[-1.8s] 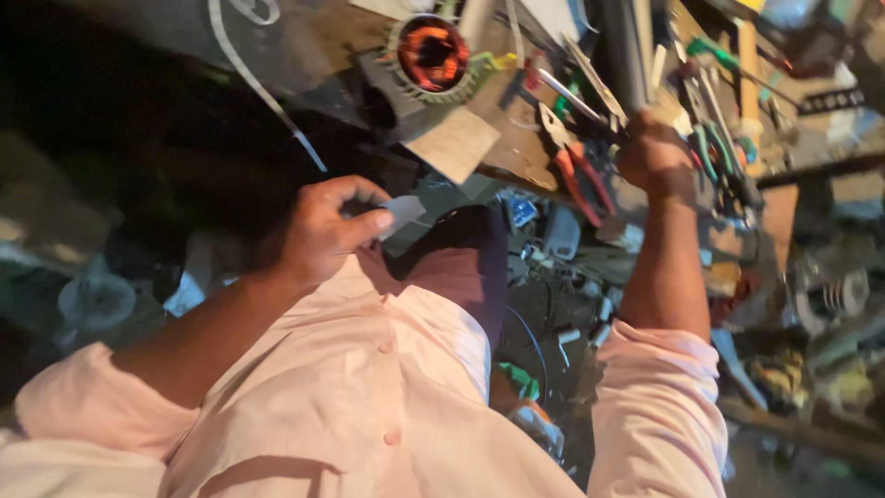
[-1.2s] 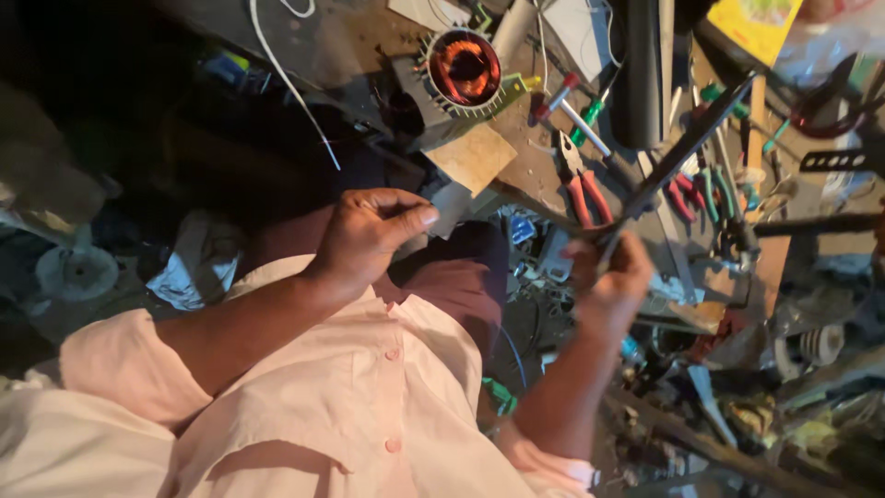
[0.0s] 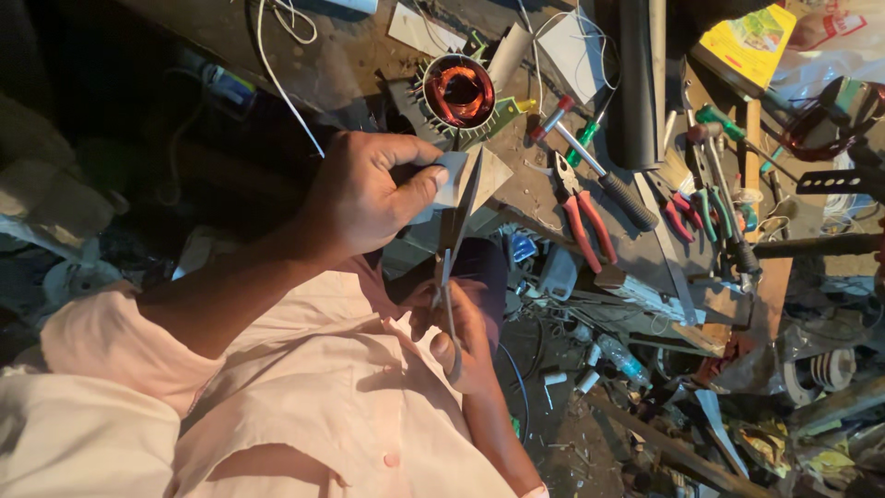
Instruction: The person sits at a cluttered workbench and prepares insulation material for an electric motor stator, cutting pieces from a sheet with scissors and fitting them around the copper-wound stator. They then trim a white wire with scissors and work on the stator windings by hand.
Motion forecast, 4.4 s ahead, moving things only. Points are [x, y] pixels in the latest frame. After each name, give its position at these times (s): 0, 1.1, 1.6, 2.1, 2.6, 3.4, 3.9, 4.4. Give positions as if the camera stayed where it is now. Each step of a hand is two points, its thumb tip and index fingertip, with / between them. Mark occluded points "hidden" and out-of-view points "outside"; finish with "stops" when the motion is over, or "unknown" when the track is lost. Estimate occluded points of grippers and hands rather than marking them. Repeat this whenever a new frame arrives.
metal scissors: [454, 238] [452, 250] [454, 250] [597, 218] [628, 163] [626, 181] stops
grey insulation paper piece: [445, 183] [449, 192] [453, 188] [406, 211] [418, 230] [454, 277] [447, 281] [442, 290]
grey insulation paper piece: hidden hidden hidden hidden hidden [427, 247] [428, 283] [412, 294]
left hand: [439, 176]/[442, 169] [444, 183]/[449, 180] [447, 179]/[447, 179] [403, 205]/[400, 206] [409, 229]/[410, 209] [418, 223]/[424, 224] [437, 272]/[435, 251] [422, 274]/[438, 265]
right hand: [443, 347]/[416, 299] [410, 331]/[421, 305] [413, 327]/[427, 314] [565, 242]/[579, 245] [604, 198]/[617, 183] [463, 286]/[476, 278] [446, 288]/[451, 270] [446, 296]/[454, 281]

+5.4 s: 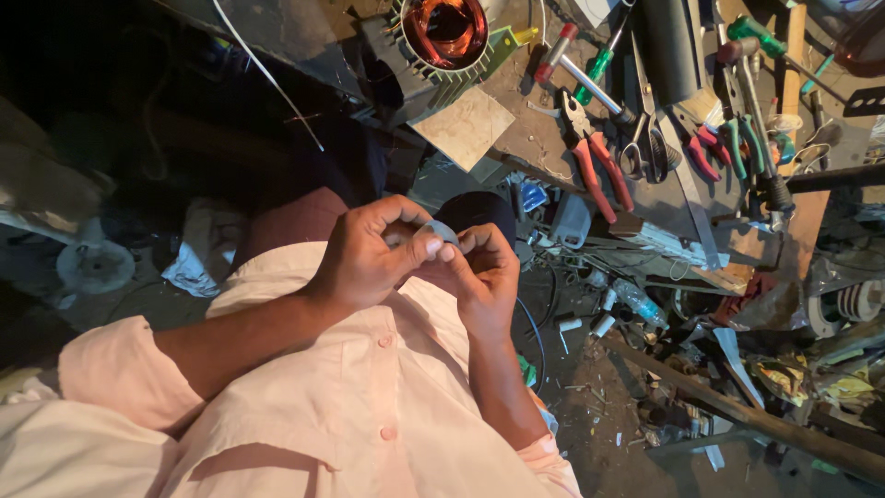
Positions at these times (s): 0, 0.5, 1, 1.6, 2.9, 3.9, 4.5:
left hand: [436, 242]/[434, 233] [427, 240]/[432, 236] [427, 237]/[433, 235] [423, 240]/[429, 238] [415, 234]/[420, 227] [428, 223]/[426, 221] [417, 238]/[415, 242]
right hand: [445, 247]/[460, 251] [457, 249]/[454, 254] [462, 250]/[456, 257] [457, 252]/[455, 261] [459, 255]/[447, 258] [472, 237]/[473, 250] [428, 259]/[416, 258]

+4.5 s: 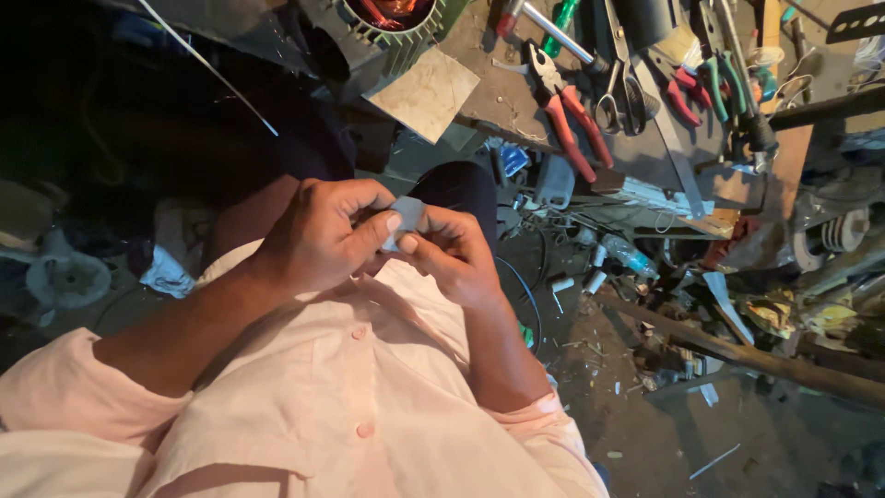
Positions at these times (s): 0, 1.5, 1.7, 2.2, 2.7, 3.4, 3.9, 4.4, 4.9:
metal scissors: [621, 69] [415, 180] [415, 182] [414, 173] [422, 178] [632, 62] stops
grey insulation paper piece: [402, 219] [399, 74] [406, 80] [403, 93] [412, 97] [358, 168] [394, 186] [460, 121] [463, 54]
grey insulation paper piece: hidden hidden hidden hidden hidden hidden [392, 165] [336, 43] [375, 87]
left hand: [393, 218]/[392, 222] [383, 72]/[380, 57] [389, 82]/[383, 61] [396, 85]/[394, 76] [400, 92]/[404, 108] [353, 163]/[352, 163] [389, 179]/[386, 171] [320, 36]/[308, 43] [365, 84]/[352, 82]
right hand: [408, 238]/[396, 238] [438, 290]/[404, 231] [427, 291]/[402, 236] [395, 278]/[410, 242] [402, 270]/[418, 244] [604, 92]/[632, 91] [432, 191]/[432, 154] [483, 124]/[488, 120] [478, 76]/[482, 79]

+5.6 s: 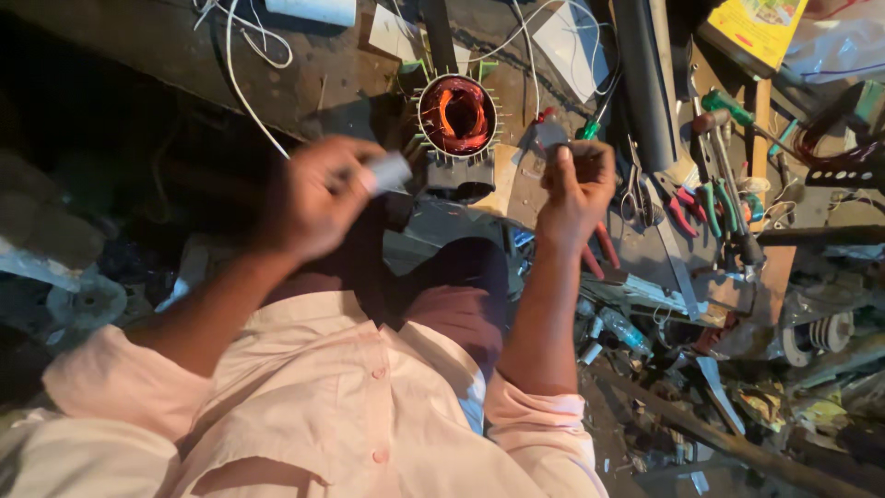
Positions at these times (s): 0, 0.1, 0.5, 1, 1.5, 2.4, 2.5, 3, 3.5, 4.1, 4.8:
copper-wound motor stator: [456, 119] [456, 119] [456, 119] [456, 119] [456, 119] [456, 119] [456, 119] [456, 119] [458, 116] [451, 123] [434, 120]
grey insulation paper piece: [550, 134] [554, 136] [537, 126] [504, 134] [476, 171] [468, 164] [470, 161] [473, 128] hidden hidden hidden
grey insulation paper piece: [387, 173] [333, 112] hidden hidden hidden hidden hidden hidden hidden hidden hidden
left hand: [371, 177]/[366, 181] [322, 107]/[329, 99] [295, 20]/[305, 40] [304, 63]/[276, 71] [261, 112]/[225, 124] [301, 111]/[265, 123] [306, 110]/[269, 121] [335, 70]/[308, 59] [448, 151]/[439, 131] [424, 98]/[428, 93] [333, 101]/[327, 97]
right hand: [564, 145]/[573, 147] [564, 154]/[586, 132] [542, 139]/[551, 135] [511, 145]/[515, 144] [484, 178]/[488, 181] [472, 191]/[482, 171] [479, 179]/[484, 161] [479, 135]/[486, 130] [477, 115]/[475, 103] [460, 101]/[458, 87] [447, 86]/[437, 84]

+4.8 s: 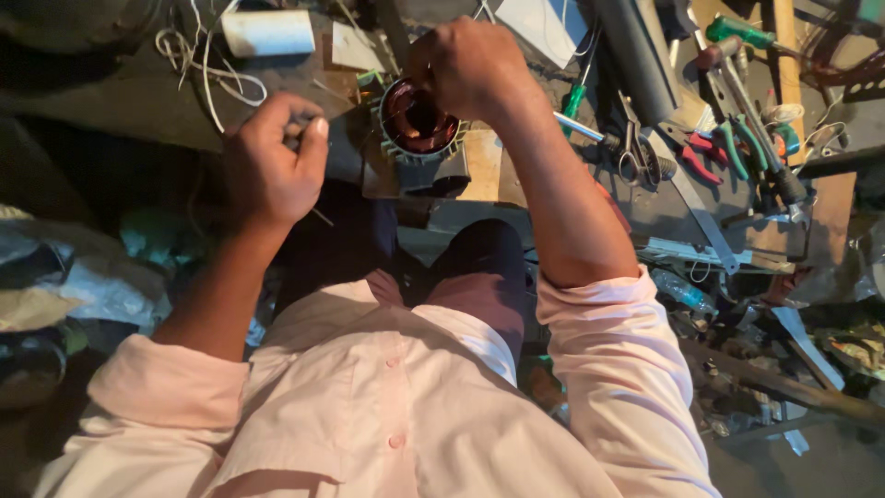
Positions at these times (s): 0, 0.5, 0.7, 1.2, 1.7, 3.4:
copper-wound motor stator: [419, 118] [415, 117] [414, 117] [406, 116] [385, 122] [387, 113]
left hand: [320, 121]/[315, 119] [294, 202]/[286, 199] [295, 205]/[288, 201] [324, 148]/[323, 139] [364, 78]/[377, 76] [377, 81]/[344, 55]

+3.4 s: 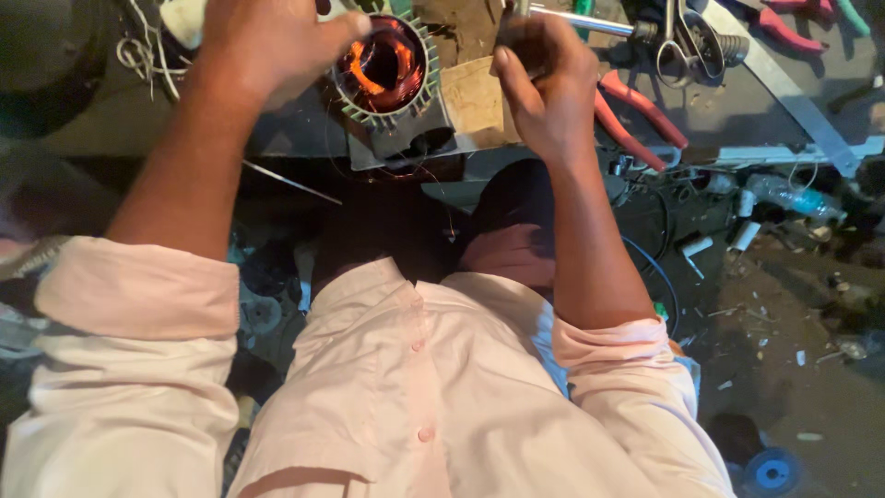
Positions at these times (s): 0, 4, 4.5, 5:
copper-wound motor stator: [382, 66] [458, 54] [436, 59] [397, 61]
right hand: [498, 54]/[508, 35] outside outside outside

